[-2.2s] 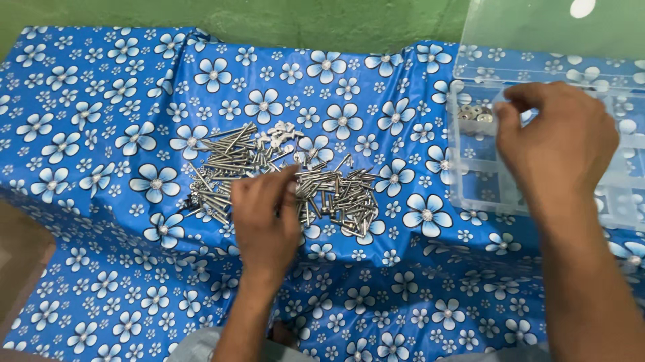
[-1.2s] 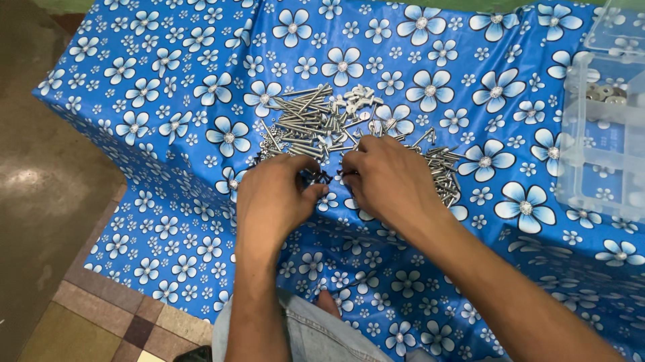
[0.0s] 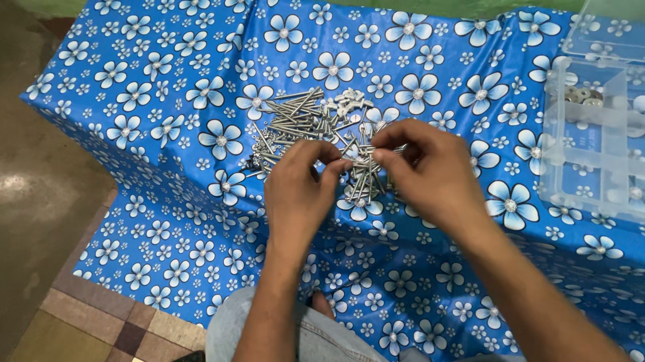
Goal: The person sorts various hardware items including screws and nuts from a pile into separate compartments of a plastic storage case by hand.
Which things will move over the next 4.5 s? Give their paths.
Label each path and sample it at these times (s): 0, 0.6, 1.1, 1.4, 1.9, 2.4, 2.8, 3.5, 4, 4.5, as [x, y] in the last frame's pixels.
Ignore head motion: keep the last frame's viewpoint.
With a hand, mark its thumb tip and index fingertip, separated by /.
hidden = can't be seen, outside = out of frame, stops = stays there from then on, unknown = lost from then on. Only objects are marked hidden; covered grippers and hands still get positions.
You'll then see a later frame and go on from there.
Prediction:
small black screw: hidden hidden [363, 157] [360, 158] [516, 110] hidden hidden hidden hidden hidden
left hand: [348, 161]/[335, 159] [349, 170]/[343, 161] [358, 162]/[357, 151] [354, 159]/[352, 149] [348, 161]/[344, 158] [309, 157]/[310, 150] [310, 159]/[308, 152] [312, 157]/[313, 148] [318, 158]/[317, 150] [313, 154]/[314, 149]
right hand: [378, 152]/[377, 142] outside [399, 174]/[400, 150] [364, 174]/[366, 156] [520, 117]/[534, 106] [586, 94]/[601, 83] [338, 182]/[339, 169] [353, 160]/[354, 154] [544, 84]/[546, 86] unknown

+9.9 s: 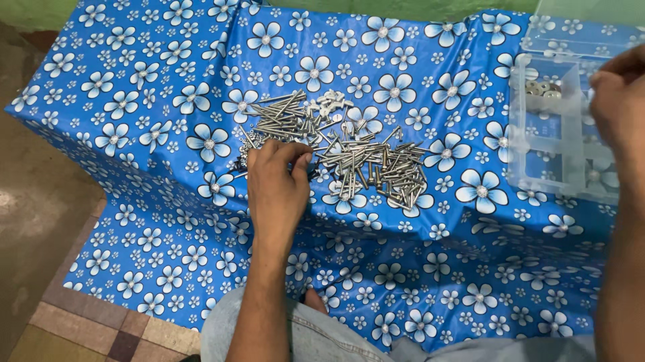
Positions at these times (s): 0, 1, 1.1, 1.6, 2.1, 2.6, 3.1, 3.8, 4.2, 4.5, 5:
small black screw: hidden hidden hidden hidden hidden hidden hidden hidden hidden [431, 126] [616, 71]
right hand: [597, 83]/[601, 81] [334, 177]/[321, 164] [331, 173]/[322, 166] [335, 174]/[333, 166] [339, 161]/[340, 157] [554, 108]/[559, 94] [535, 110]/[537, 100] [326, 179]/[326, 178] [339, 172]/[339, 169] [437, 130]/[435, 121] [629, 83]/[623, 76]

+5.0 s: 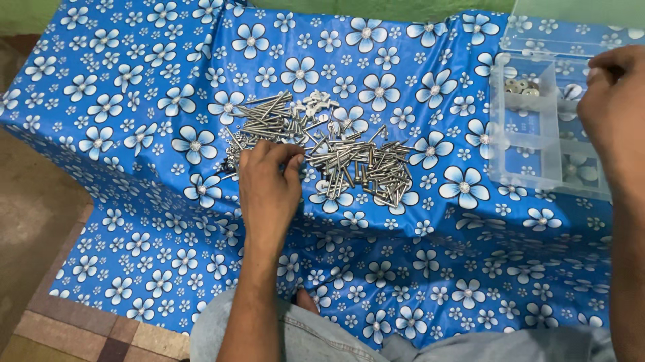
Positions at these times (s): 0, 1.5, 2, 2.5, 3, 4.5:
left hand: [298, 157]/[298, 151] [281, 150]/[283, 144] [289, 151]/[292, 145] [308, 154]/[310, 147] [308, 153]/[309, 148] [288, 142]/[289, 136]
right hand: [598, 82]/[593, 75] [301, 169]/[298, 161] [306, 172]/[303, 160] [430, 116]/[430, 110] [579, 85]/[581, 79] [353, 148]/[357, 146]

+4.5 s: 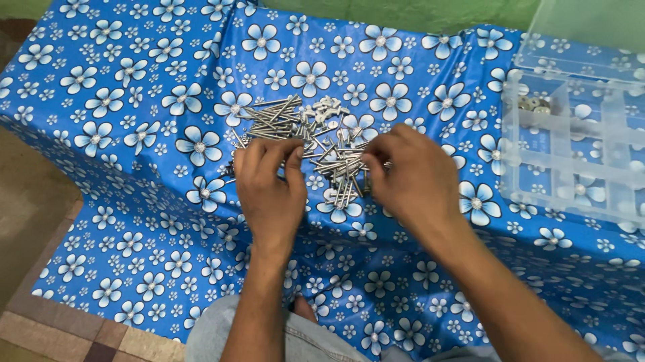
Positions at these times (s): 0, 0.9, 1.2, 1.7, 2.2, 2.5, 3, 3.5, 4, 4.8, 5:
small black screw: hidden hidden hidden hidden hidden hidden hidden hidden hidden [507, 112] [581, 98]
left hand: [300, 150]/[300, 143] [311, 152]/[313, 147] [292, 146]/[294, 142] [282, 144]/[282, 139] [331, 160]/[334, 154] [335, 163]/[338, 157] [327, 162]/[331, 155] [320, 155]/[316, 153] [319, 154]/[313, 151] [364, 173]/[363, 166] [363, 173]/[362, 167]
right hand: [365, 158]/[369, 156] [537, 106]/[539, 100] [365, 158]/[357, 149] [296, 181]/[301, 173] [355, 149]/[359, 147] [522, 107]/[530, 107] [449, 141]/[455, 137] [331, 189]/[335, 181] [334, 180]/[334, 181] [514, 107]/[522, 100] [589, 93]/[592, 91]

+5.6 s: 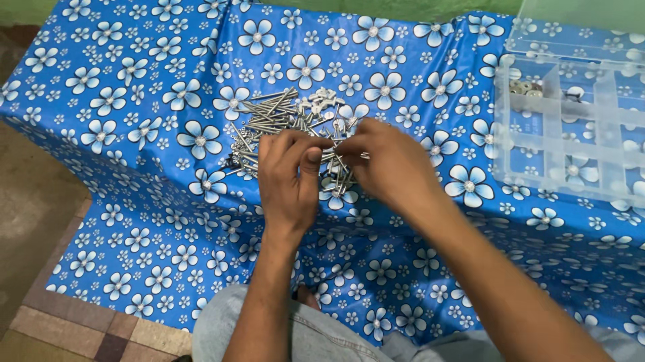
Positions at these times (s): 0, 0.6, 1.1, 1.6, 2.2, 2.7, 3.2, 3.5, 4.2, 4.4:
left hand: [319, 146]/[329, 143] [314, 144]/[327, 143] [329, 148]/[335, 146] [320, 144]/[326, 144] [262, 133]/[277, 137] [234, 131]/[263, 132] [250, 133]/[276, 136] [282, 139]/[299, 142] [341, 156]/[350, 159] [347, 159]/[352, 161]
right hand: [350, 158]/[343, 152] [332, 170]/[332, 166] [474, 112]/[475, 102] [577, 77]/[572, 62] [331, 164]/[323, 159] [286, 185]/[277, 182] [277, 174]/[276, 171] [298, 168]/[296, 160] [399, 158]/[390, 151] [462, 127]/[462, 123]

